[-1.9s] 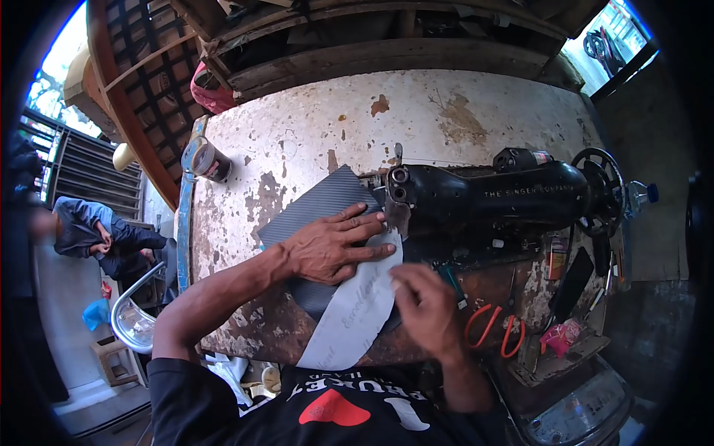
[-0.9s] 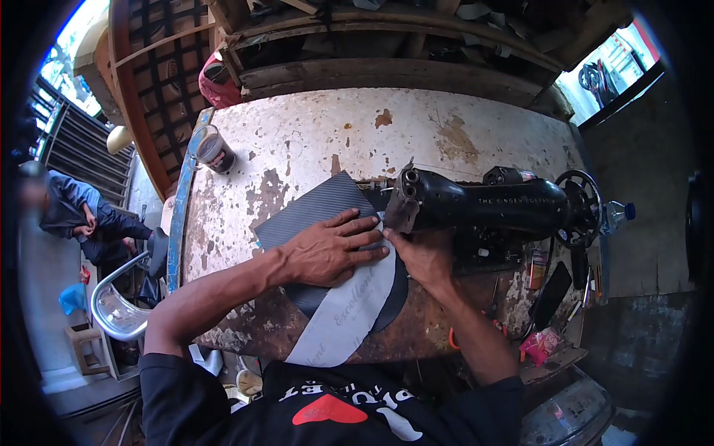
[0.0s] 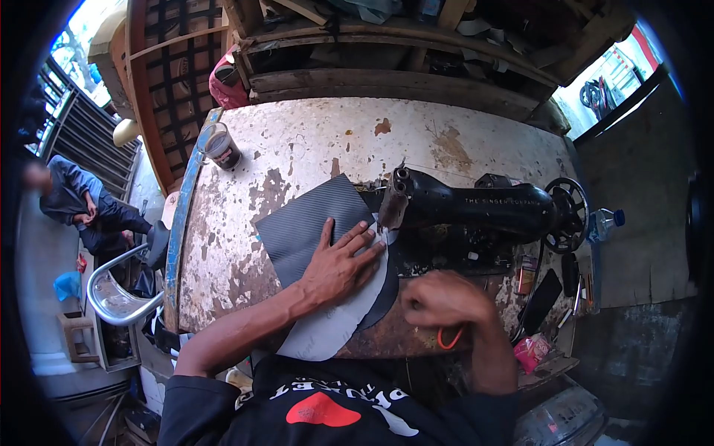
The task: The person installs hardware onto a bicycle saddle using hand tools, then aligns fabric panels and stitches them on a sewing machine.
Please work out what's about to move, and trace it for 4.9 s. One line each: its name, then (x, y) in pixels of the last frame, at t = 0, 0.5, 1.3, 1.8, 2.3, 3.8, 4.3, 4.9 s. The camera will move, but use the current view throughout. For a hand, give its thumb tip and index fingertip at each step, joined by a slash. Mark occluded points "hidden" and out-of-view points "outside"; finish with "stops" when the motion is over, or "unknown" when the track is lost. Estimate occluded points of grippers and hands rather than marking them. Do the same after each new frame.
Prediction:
dark textured fabric panel: (318, 236) (320, 232) (321, 233) (319, 231) (321, 229) (325, 232) (328, 230) (329, 224)
light gray curved fabric strip: (346, 306) (334, 303) (330, 300) (329, 302) (329, 299) (324, 266) (325, 262) (324, 255)
right hand: (412, 313)/(415, 303) (573, 171)/(575, 180) (435, 232)/(428, 236) (400, 199)/(395, 181) (408, 198)/(404, 181) (342, 323)/(354, 293) (339, 327)/(350, 297) (332, 320)/(343, 295)

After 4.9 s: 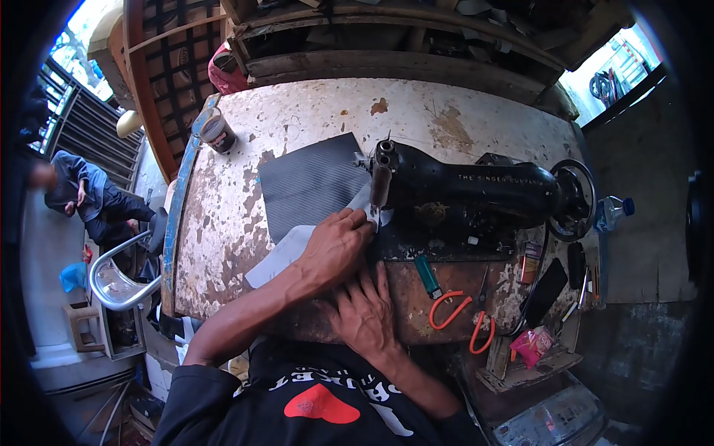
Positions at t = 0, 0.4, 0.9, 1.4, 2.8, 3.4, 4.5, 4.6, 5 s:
dark textured fabric panel: (319, 204) (321, 201) (322, 197) (320, 195) (308, 204) (304, 207) (298, 210) stops
light gray curved fabric strip: (315, 236) (319, 234) (319, 224) (318, 221) (345, 205) stops
right hand: (322, 303)/(334, 277) (320, 300)/(328, 274) (317, 297)/(326, 267) (315, 296)/(324, 265) (326, 293)/(344, 264) (341, 292)/(354, 264) (352, 286)/(366, 257) (353, 284)/(367, 256) (352, 286)/(362, 265)

